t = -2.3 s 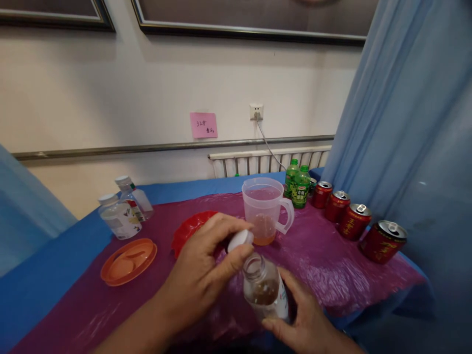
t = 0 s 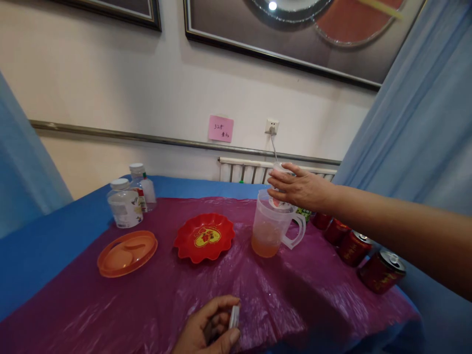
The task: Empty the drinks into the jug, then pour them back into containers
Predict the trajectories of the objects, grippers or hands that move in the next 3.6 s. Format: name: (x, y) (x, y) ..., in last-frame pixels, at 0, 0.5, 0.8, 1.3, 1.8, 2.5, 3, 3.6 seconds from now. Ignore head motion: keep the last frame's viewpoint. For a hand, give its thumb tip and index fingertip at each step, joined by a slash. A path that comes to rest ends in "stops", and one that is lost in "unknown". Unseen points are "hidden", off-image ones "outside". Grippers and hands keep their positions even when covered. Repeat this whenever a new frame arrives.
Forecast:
clear bottle with white label: (279, 187) (281, 187) (288, 188) (302, 179) (245, 252) (246, 263) (245, 269) (238, 274)
white bottle cap: hidden hidden hidden (240, 306) (216, 240) (233, 248) (234, 255) (232, 255)
right hand: (286, 192)/(269, 198) (284, 189)/(273, 192) (300, 184)/(283, 181) (302, 190)/(305, 176) (239, 276)/(249, 244) (240, 286)/(244, 253) (238, 292)/(240, 259) (233, 303)/(238, 261)

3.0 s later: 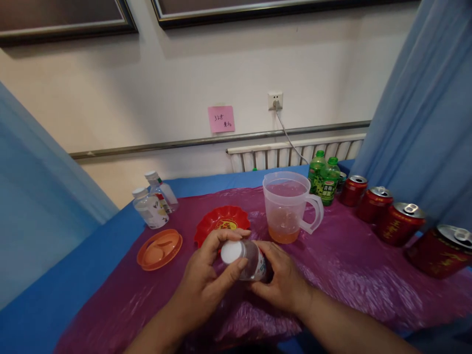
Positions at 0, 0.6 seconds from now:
left hand: (241, 261)/(241, 238) (239, 263)/(228, 220)
right hand: (250, 282)/(248, 251) (245, 293)/(246, 252)

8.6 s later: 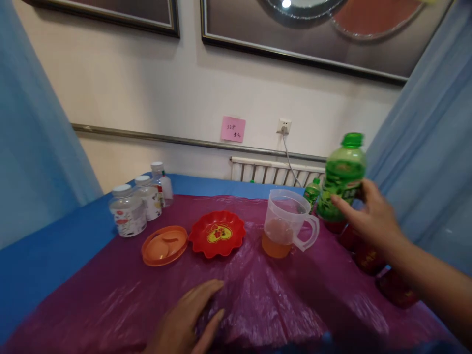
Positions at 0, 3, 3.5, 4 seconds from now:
green tea bottle: (341, 181) (102, 227) stops
green tea bottle: (312, 193) (324, 193) (320, 191) (315, 187)
right hand: (327, 201)/(335, 187) (327, 205)/(328, 191) (336, 198)/(328, 182) (332, 187)/(322, 175)

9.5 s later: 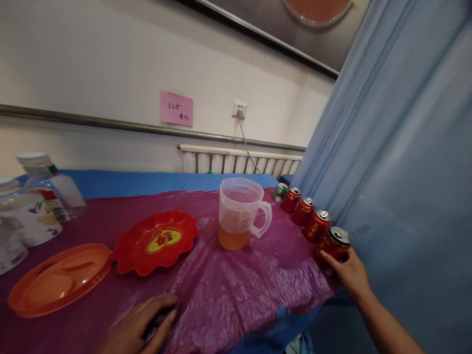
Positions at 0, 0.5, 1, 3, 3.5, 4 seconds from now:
red drink can: (333, 247) (283, 179) (247, 187) (240, 187) (238, 188) (256, 165)
right hand: (321, 250)/(332, 248) (280, 192)/(281, 172) (254, 183)/(243, 181) (241, 181)/(232, 180) (243, 184)/(229, 183) (243, 183)/(251, 170)

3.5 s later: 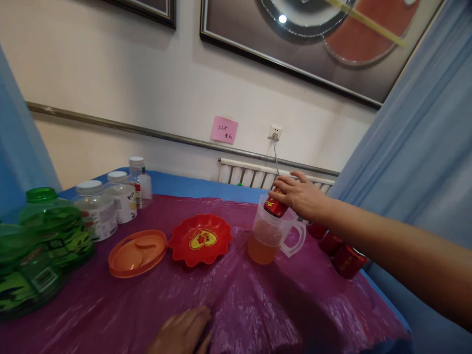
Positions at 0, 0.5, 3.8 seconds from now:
red drink can: (277, 201) (299, 182) (170, 190)
red drink can: (349, 261) (349, 261) (287, 199)
right hand: (283, 198)/(270, 194) (288, 196)/(294, 186) (295, 199)/(283, 193)

